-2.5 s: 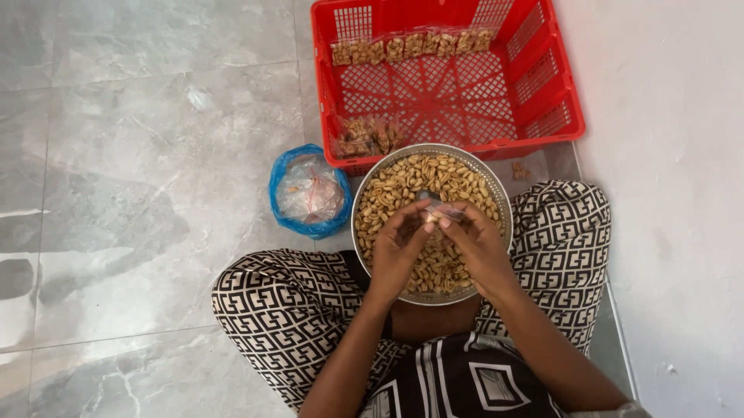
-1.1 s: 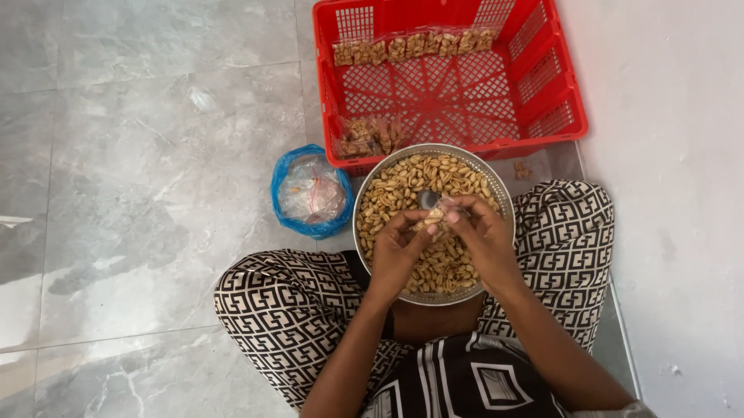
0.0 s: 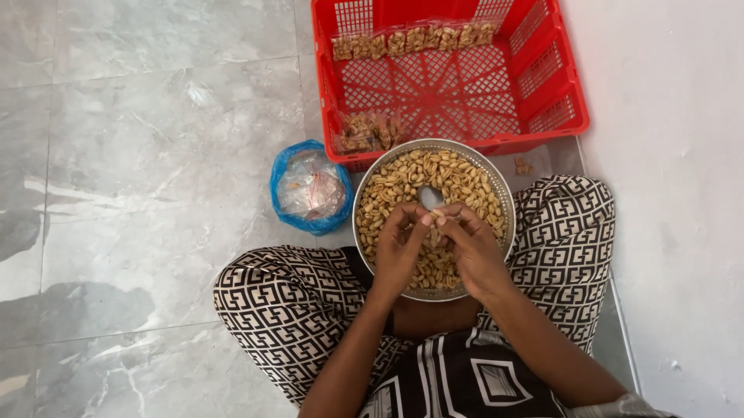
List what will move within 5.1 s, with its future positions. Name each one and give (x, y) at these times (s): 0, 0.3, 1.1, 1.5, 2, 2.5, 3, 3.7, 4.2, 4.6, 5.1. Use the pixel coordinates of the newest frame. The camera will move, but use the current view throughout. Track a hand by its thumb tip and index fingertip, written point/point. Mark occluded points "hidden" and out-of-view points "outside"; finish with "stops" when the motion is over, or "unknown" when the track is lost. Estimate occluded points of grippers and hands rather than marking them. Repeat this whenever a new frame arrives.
small clear plastic bag of peanuts: (436, 218) (435, 218) (436, 219) (434, 220) (437, 219) (439, 219) (439, 219) (430, 211) (436, 210) (430, 208) (420, 207)
left hand: (426, 215)/(430, 217) (427, 214)/(430, 210) (431, 218)/(434, 216) (426, 217)/(431, 218) (431, 217)/(436, 218) (434, 220)/(439, 217) (435, 221)/(440, 218) (432, 222)/(424, 194) (433, 224)/(429, 212) (427, 220)/(424, 207) (417, 215)/(414, 209)

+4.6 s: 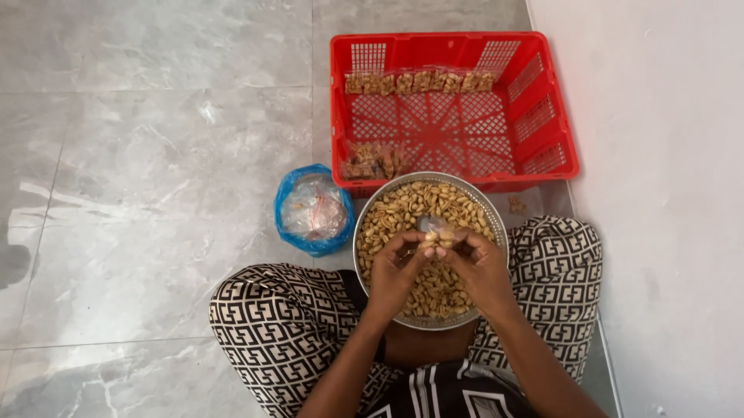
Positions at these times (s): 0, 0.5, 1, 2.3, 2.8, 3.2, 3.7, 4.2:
small clear plastic bag of peanuts: (437, 237) (427, 236) (422, 228) (432, 231) (427, 236) (426, 242) (424, 243) (420, 244)
left hand: (434, 248)/(431, 235) (424, 243)/(422, 237) (418, 239)/(407, 237) (425, 239)/(426, 233) (426, 237)/(428, 233) (434, 243)/(430, 238) (409, 234)/(425, 242) (407, 233)/(427, 240)
right hand: (438, 242)/(443, 249) (436, 240)/(432, 235) (419, 252)/(429, 228) (436, 240)/(433, 232) (439, 234)/(434, 226) (433, 236)/(431, 242) (437, 233)/(433, 241) (431, 232)/(424, 240)

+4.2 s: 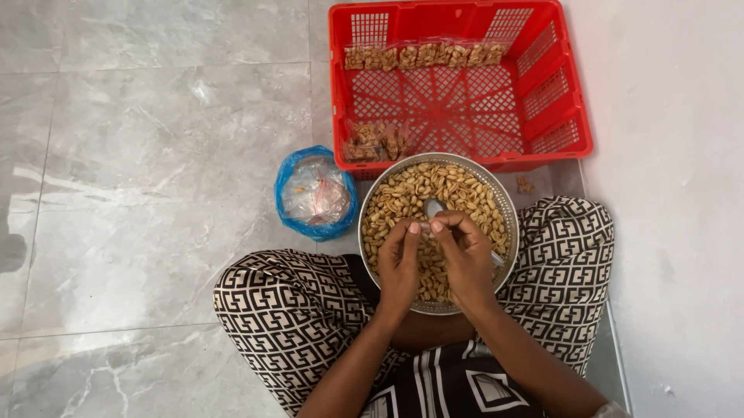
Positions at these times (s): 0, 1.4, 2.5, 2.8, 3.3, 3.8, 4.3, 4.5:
small clear plastic bag of peanuts: (425, 235) (431, 230) (456, 243) (457, 243) (458, 245) (450, 251) (456, 270) (459, 278)
left hand: (412, 224)/(433, 231) (407, 224)/(430, 226) (450, 233)/(450, 235) (437, 235)/(444, 235) (446, 234)/(457, 241) (436, 242)/(448, 250) (439, 259)/(453, 274) (438, 267)/(453, 285)
right hand: (437, 222)/(429, 230) (446, 221)/(442, 209) (466, 227)/(452, 242) (477, 226)/(458, 248) (476, 228)/(453, 248) (462, 233)/(454, 259) (471, 252)/(453, 269) (483, 258)/(452, 270)

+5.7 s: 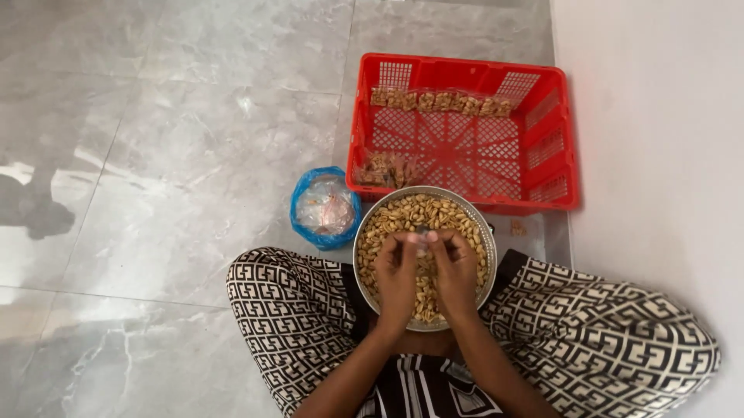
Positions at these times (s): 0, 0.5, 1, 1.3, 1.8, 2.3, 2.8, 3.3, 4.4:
small clear plastic bag of peanuts: (423, 246) (424, 239) (416, 229) (416, 224) (414, 227) (428, 221) (414, 224) (425, 229) (420, 231)
left hand: (415, 233)/(425, 246) (416, 222)/(423, 238) (405, 206)/(414, 216) (423, 233)/(413, 220) (410, 231)/(412, 222) (409, 232)/(406, 210) (417, 238)/(413, 228) (424, 244)/(420, 231) (418, 240)/(417, 231)
right hand: (432, 229)/(424, 248) (432, 228)/(425, 245) (426, 234)/(409, 242) (423, 234)/(415, 245) (422, 236)/(423, 232) (434, 239)/(429, 226) (427, 244)/(418, 240) (431, 237)/(423, 237) (421, 243)/(417, 233)

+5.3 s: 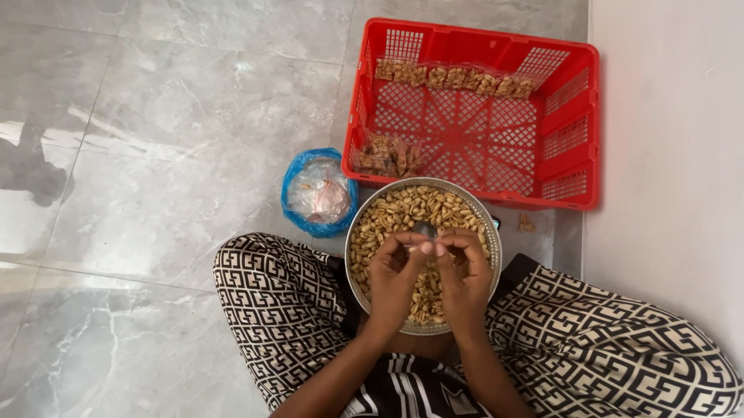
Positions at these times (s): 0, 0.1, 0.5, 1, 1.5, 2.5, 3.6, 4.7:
small clear plastic bag of peanuts: (431, 245) (431, 248) (431, 250) (434, 250) (432, 250) (434, 240) (431, 254) (414, 235)
left hand: (427, 244)/(428, 243) (429, 244)/(430, 247) (422, 241)/(439, 255) (435, 248)/(442, 254) (421, 242)/(442, 255) (427, 246)/(415, 215) (419, 242)/(430, 252) (425, 247)/(420, 238)
right hand: (441, 242)/(436, 245) (440, 244)/(436, 249) (430, 246)/(428, 240) (449, 240)/(428, 242) (446, 242)/(428, 239) (441, 242)/(438, 224) (448, 245)/(437, 256) (437, 244)/(429, 239)

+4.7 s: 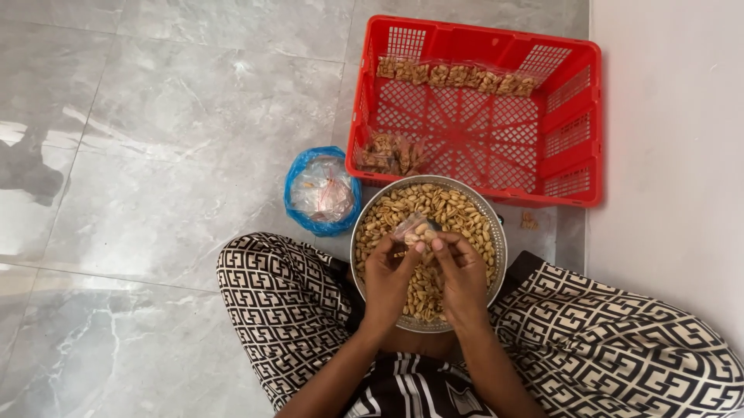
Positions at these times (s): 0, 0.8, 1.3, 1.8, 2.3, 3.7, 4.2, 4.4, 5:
small clear plastic bag of peanuts: (416, 231) (432, 232) (432, 235) (425, 233) (437, 225) (428, 240) (425, 245) (434, 247) (434, 255)
left hand: (428, 242)/(423, 233) (430, 250)/(423, 225) (428, 248)/(423, 227) (421, 244)/(415, 228) (429, 255)/(418, 222) (424, 252)/(425, 238) (420, 248)/(422, 236) (433, 255)/(435, 245) (425, 247)/(439, 250)
right hand: (440, 240)/(431, 235) (435, 241)/(429, 240) (436, 240)/(428, 239) (428, 247)/(436, 229) (438, 245)/(433, 232) (428, 256)/(428, 236) (434, 253)/(433, 240) (446, 248)/(444, 247) (446, 253)/(445, 253)

